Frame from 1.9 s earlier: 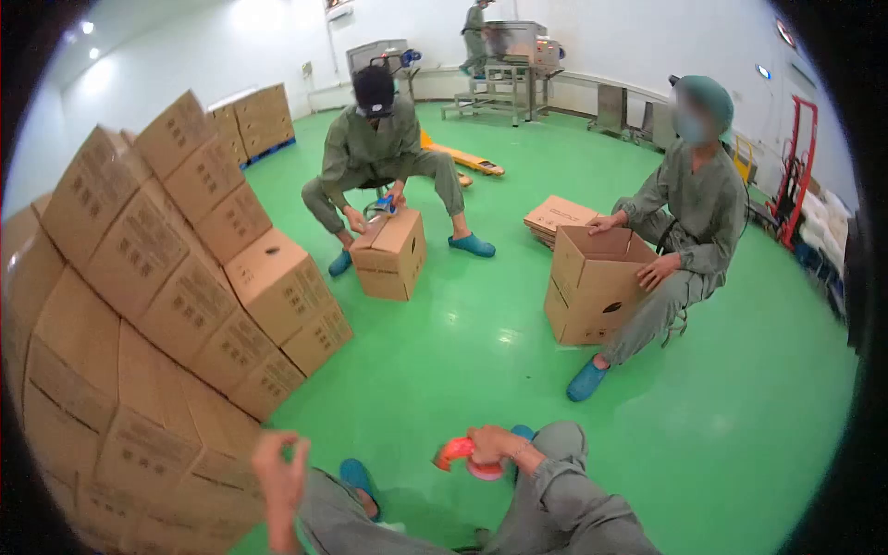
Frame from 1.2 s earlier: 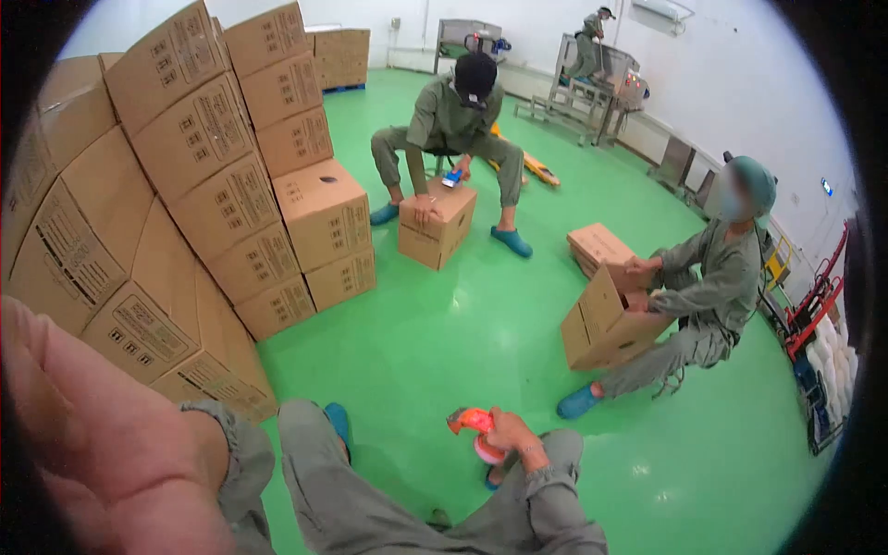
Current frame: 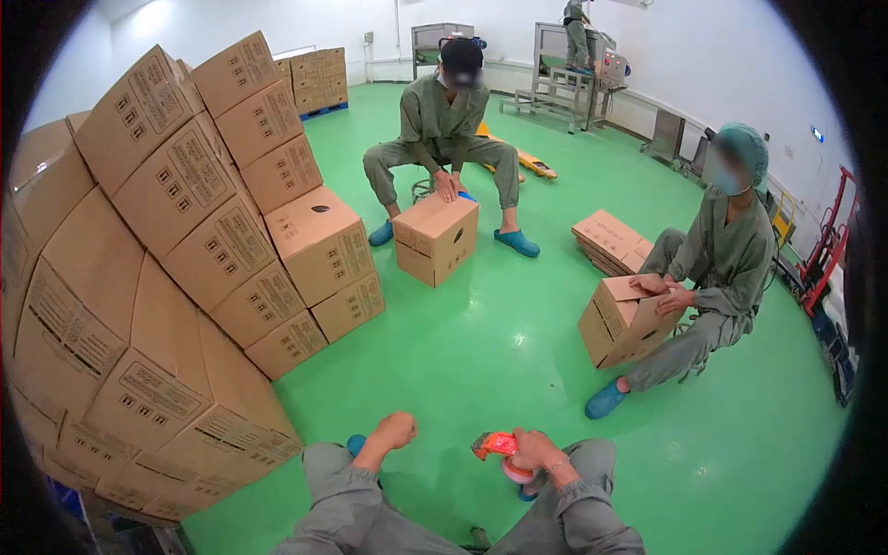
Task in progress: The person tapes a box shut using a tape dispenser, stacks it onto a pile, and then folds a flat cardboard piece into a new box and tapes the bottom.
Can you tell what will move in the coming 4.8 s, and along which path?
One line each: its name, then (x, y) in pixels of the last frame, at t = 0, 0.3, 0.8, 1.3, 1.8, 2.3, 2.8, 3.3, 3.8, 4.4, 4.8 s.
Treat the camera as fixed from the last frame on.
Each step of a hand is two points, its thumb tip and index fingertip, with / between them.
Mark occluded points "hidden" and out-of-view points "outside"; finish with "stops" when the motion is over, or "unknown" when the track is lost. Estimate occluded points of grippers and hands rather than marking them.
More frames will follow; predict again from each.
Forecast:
orange tape dispenser: (506, 452) (503, 450) (500, 452) (514, 454) (558, 375) (481, 425) (464, 438) (436, 432) (411, 429) (510, 466) (498, 471)
brown printed cardboard box: (629, 319) (629, 319) (629, 319) (455, 392) (447, 447) (455, 457) (458, 456) (469, 453) (471, 461) (455, 453) (427, 435)
left hand: (418, 438)/(409, 433) (434, 433)/(421, 429) (426, 440)/(414, 427) (467, 410)/(446, 377) (452, 493)/(427, 480) (438, 416)/(430, 394) (442, 399)/(435, 413) (408, 389)/(402, 402) (397, 411)/(388, 419) (412, 400)/(397, 419) (387, 374)/(370, 393)
right hand: (512, 459)/(519, 440) (512, 456)/(516, 436) (507, 460)/(513, 439) (526, 461)/(525, 443) (546, 382)/(568, 354) (478, 441)/(482, 411) (470, 459)/(460, 428) (451, 452)/(431, 422) (426, 442)/(406, 419) (523, 480)/(501, 462) (500, 481)/(490, 460)

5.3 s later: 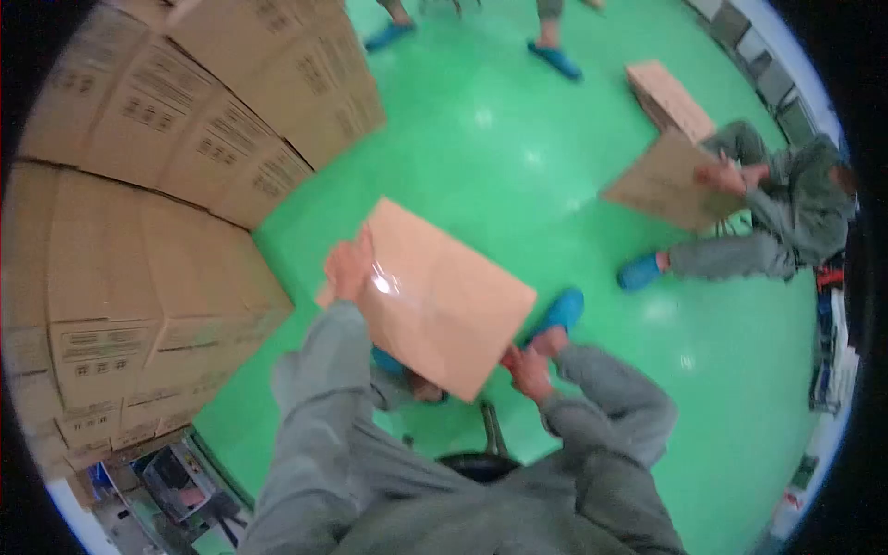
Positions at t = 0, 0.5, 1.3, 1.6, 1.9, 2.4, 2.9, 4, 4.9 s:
orange tape dispenser: (512, 361) (545, 393) (636, 368) (656, 419) (678, 413) (608, 339) (601, 367) (608, 309) (514, 343)
brown printed cardboard box: (430, 296) (473, 290) (335, 293) (320, 253) (286, 229) (278, 229) stops
brown printed cardboard box: (677, 183) (677, 183) (677, 183) (677, 183) (677, 183) (677, 183) (677, 183) (484, 323) (486, 319)
left hand: (366, 227)/(349, 246) (388, 242)/(364, 256) (391, 354)/(357, 312) (364, 294)/(355, 267) (289, 274)/(283, 266) (345, 269)/(334, 274) (476, 316)/(464, 277) (469, 335)/(453, 332) (517, 273)/(499, 287)
right hand: (515, 367)/(513, 347) (547, 416)/(554, 358) (624, 404)/(622, 353) (645, 433)/(655, 396) (661, 429)/(666, 395) (611, 357)/(623, 333) (606, 382)/(615, 360) (592, 329)/(627, 294) (507, 370)/(518, 332)

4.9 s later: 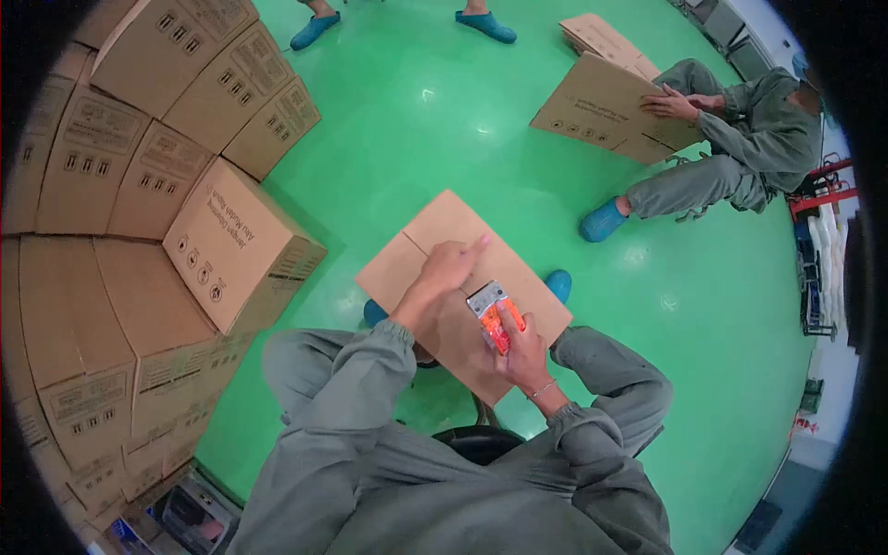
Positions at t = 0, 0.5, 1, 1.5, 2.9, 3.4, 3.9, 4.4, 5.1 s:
orange tape dispenser: (497, 316) (433, 268) (421, 261) (554, 369) (570, 302) (488, 273) (654, 402) (586, 317) (557, 339)
brown printed cardboard box: (465, 296) (456, 290) (471, 297) (469, 296) (399, 208) (195, 257) (169, 248) (183, 242) (183, 242)
left hand: (485, 243)/(470, 261) (389, 177)/(374, 197) (399, 211)/(378, 219) (428, 216)/(402, 240) (237, 370)/(181, 342) (276, 289)/(229, 254) (204, 254)/(166, 239) (488, 321)/(462, 300) (453, 322)/(427, 286)
right hand: (495, 346)/(498, 304) (455, 300)/(431, 251) (444, 290)/(418, 246) (569, 401)/(548, 362) (571, 340)/(574, 272) (506, 325)/(481, 233) (652, 426)/(661, 382) (594, 327)/(600, 308) (568, 350)/(574, 326)

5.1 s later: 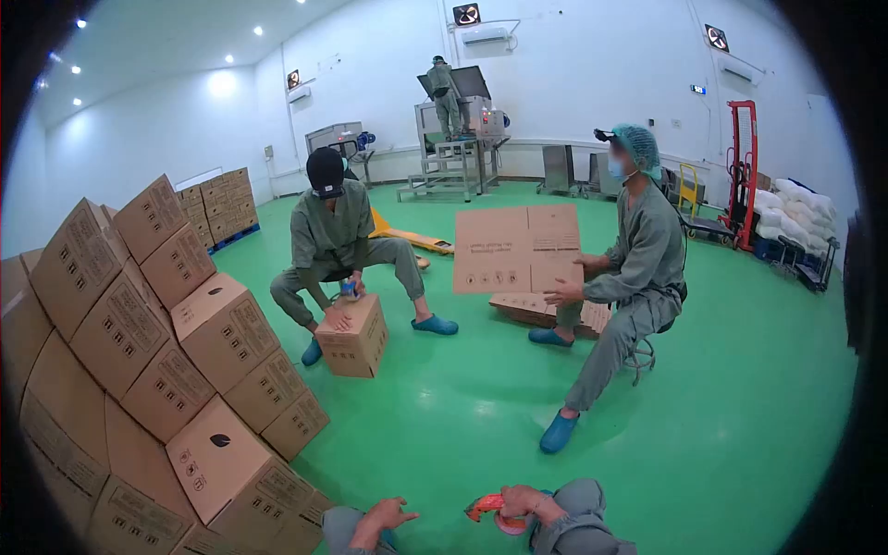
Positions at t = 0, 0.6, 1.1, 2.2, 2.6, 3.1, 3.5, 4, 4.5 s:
orange tape dispenser: (495, 511) (509, 509) (507, 507) (509, 506) (508, 506) (509, 506) (510, 506) (511, 502) (564, 448)
brown printed cardboard box: (518, 250) (518, 250) (518, 250) (518, 250) (518, 250) (518, 250) (518, 250) (518, 250) (459, 462)
left hand: (418, 515)/(403, 503) (426, 518)/(410, 505) (423, 516)/(407, 503) (424, 515)/(408, 503) (422, 514)/(407, 502) (422, 514)/(407, 502) (422, 514)/(407, 501) (430, 503)/(418, 485) (458, 475)/(441, 483)
right hand: (503, 513)/(509, 500) (518, 512)/(521, 498) (516, 511)/(520, 498) (518, 510)/(522, 498) (519, 511)/(521, 498) (519, 511)/(522, 497) (520, 510)/(522, 496) (520, 508)/(523, 492) (561, 463)/(569, 439)

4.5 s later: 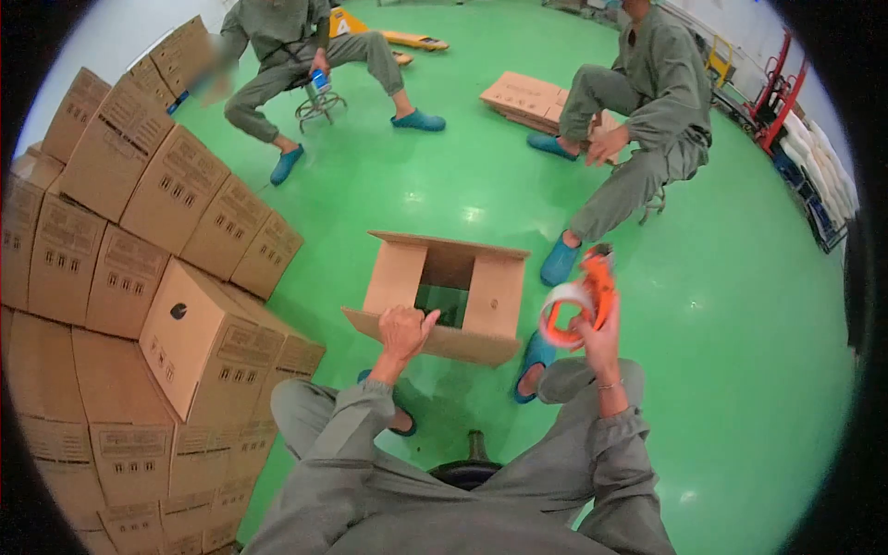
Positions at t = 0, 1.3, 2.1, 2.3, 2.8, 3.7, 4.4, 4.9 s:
orange tape dispenser: (583, 298) (434, 349) (388, 335) (388, 337) (511, 387) (502, 383) (417, 263) (443, 351)
brown printed cardboard box: (440, 297) (369, 342) (426, 351) (415, 349) (433, 345) (413, 336) (234, 257) (134, 330)
left hand: (439, 314)/(418, 325) (430, 308)/(420, 334) (382, 311)/(377, 325) (365, 297)/(364, 317) (384, 290)/(374, 314) (351, 278)/(347, 302) (199, 453)/(140, 435) (138, 301)/(106, 297)
right hand: (576, 320)/(590, 286) (445, 370)/(429, 335) (400, 350)/(383, 324) (404, 351)/(381, 325) (531, 408)/(500, 377) (500, 384)/(497, 372) (424, 289)/(409, 246) (453, 384)/(442, 321)

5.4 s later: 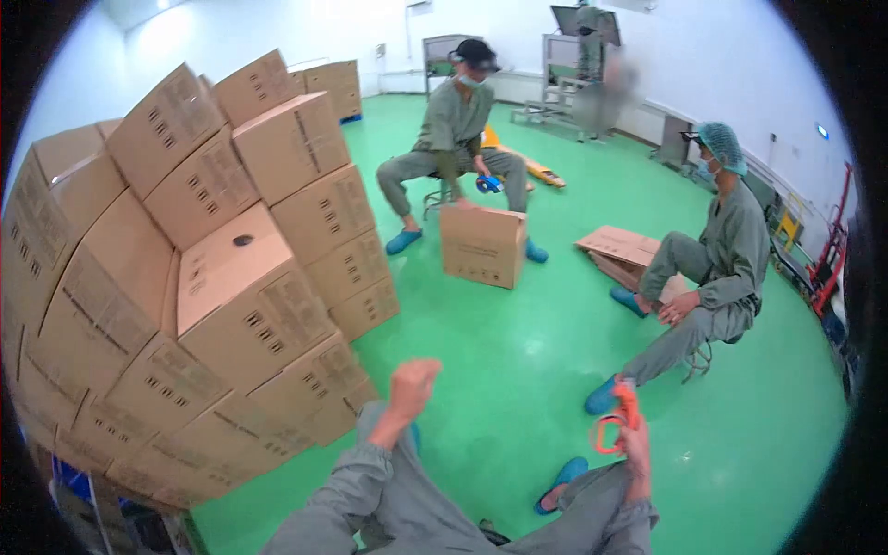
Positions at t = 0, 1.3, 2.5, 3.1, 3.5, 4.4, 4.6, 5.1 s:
orange tape dispenser: (619, 418) (564, 443) stops
left hand: (433, 372)/(436, 366) (466, 426)/(459, 411) stops
right hand: (622, 429)/(622, 411) (572, 450)/(579, 438) stops

